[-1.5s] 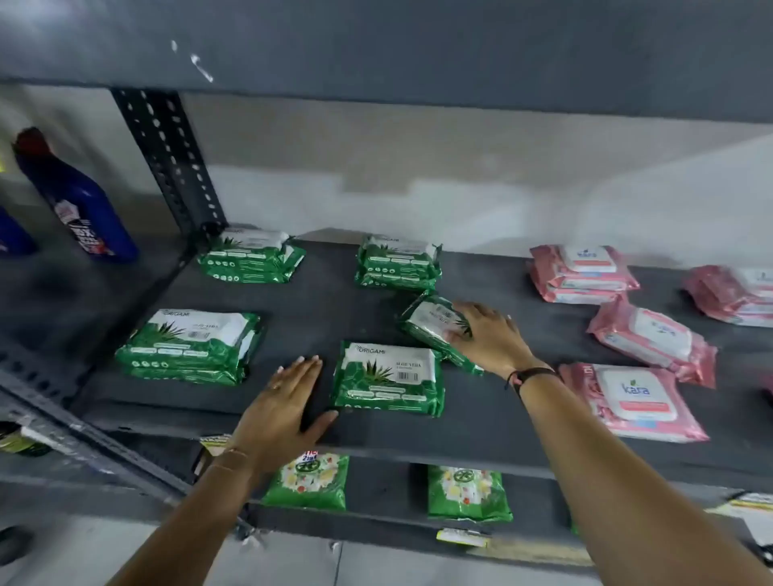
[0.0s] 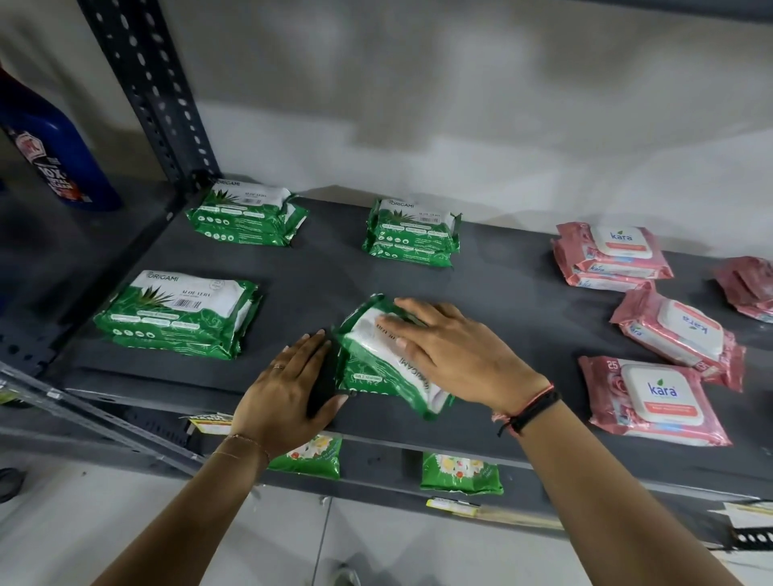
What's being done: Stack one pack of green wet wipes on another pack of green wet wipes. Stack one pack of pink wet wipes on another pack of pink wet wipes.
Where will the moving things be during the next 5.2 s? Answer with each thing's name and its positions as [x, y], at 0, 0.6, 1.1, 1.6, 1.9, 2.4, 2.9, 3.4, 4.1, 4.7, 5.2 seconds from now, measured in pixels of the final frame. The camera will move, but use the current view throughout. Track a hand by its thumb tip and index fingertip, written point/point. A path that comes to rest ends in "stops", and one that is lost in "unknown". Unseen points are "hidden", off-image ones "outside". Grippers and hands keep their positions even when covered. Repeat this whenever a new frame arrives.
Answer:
green wet wipes pack: [394, 355] [387, 350] [389, 349] [386, 345] [386, 347] [369, 344] stops
pink Kara wet wipes pack: [680, 333] [680, 333] [680, 333] [680, 333] [680, 333] [680, 333] [684, 332] [703, 348] [698, 401] [696, 403] [685, 387]
left hand: [349, 383]/[322, 349] [347, 384]/[323, 349] [346, 384]/[324, 346] [348, 385]/[323, 348] [347, 388]/[325, 342] [537, 353]/[492, 304] [565, 397]/[513, 374] [556, 407]/[519, 375] [579, 400]/[522, 374] [560, 406]/[519, 374] [577, 399]/[519, 373]
right hand: [401, 341]/[376, 311] [406, 378]/[400, 308] [396, 379]/[380, 305] [400, 384]/[387, 303] [400, 388]/[391, 300] [587, 350]/[590, 300] [680, 357]/[686, 308] [719, 383]/[710, 320] [718, 396]/[690, 350] [722, 431]/[681, 357] [684, 437]/[681, 338]

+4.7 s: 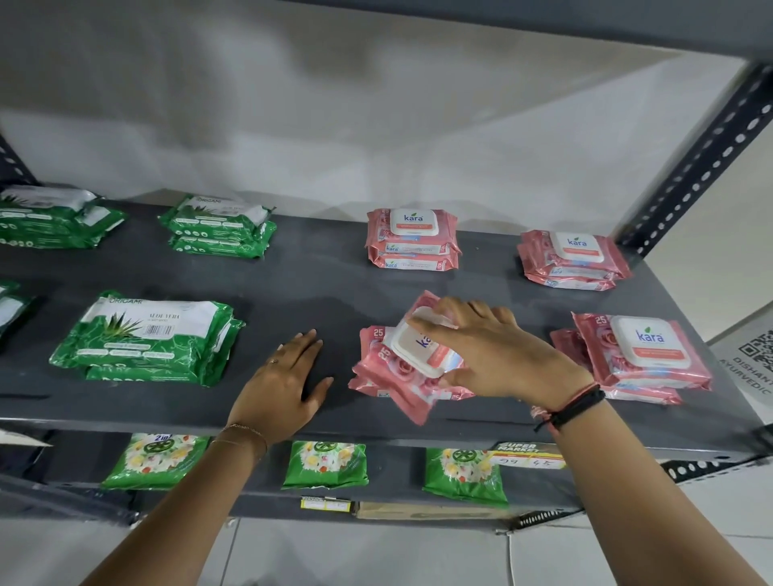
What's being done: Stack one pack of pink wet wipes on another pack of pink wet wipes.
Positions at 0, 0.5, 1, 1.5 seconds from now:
pink Kara wet wipes pack: [414, 354] [409, 341] [405, 341] [403, 345]
left hand: [330, 376]/[312, 352] [334, 366]/[312, 351] [334, 365]/[313, 350] [250, 313]/[242, 286]
right hand: [438, 378]/[403, 313] [409, 387]/[411, 297] [406, 380]/[408, 302] [388, 306]/[400, 272]

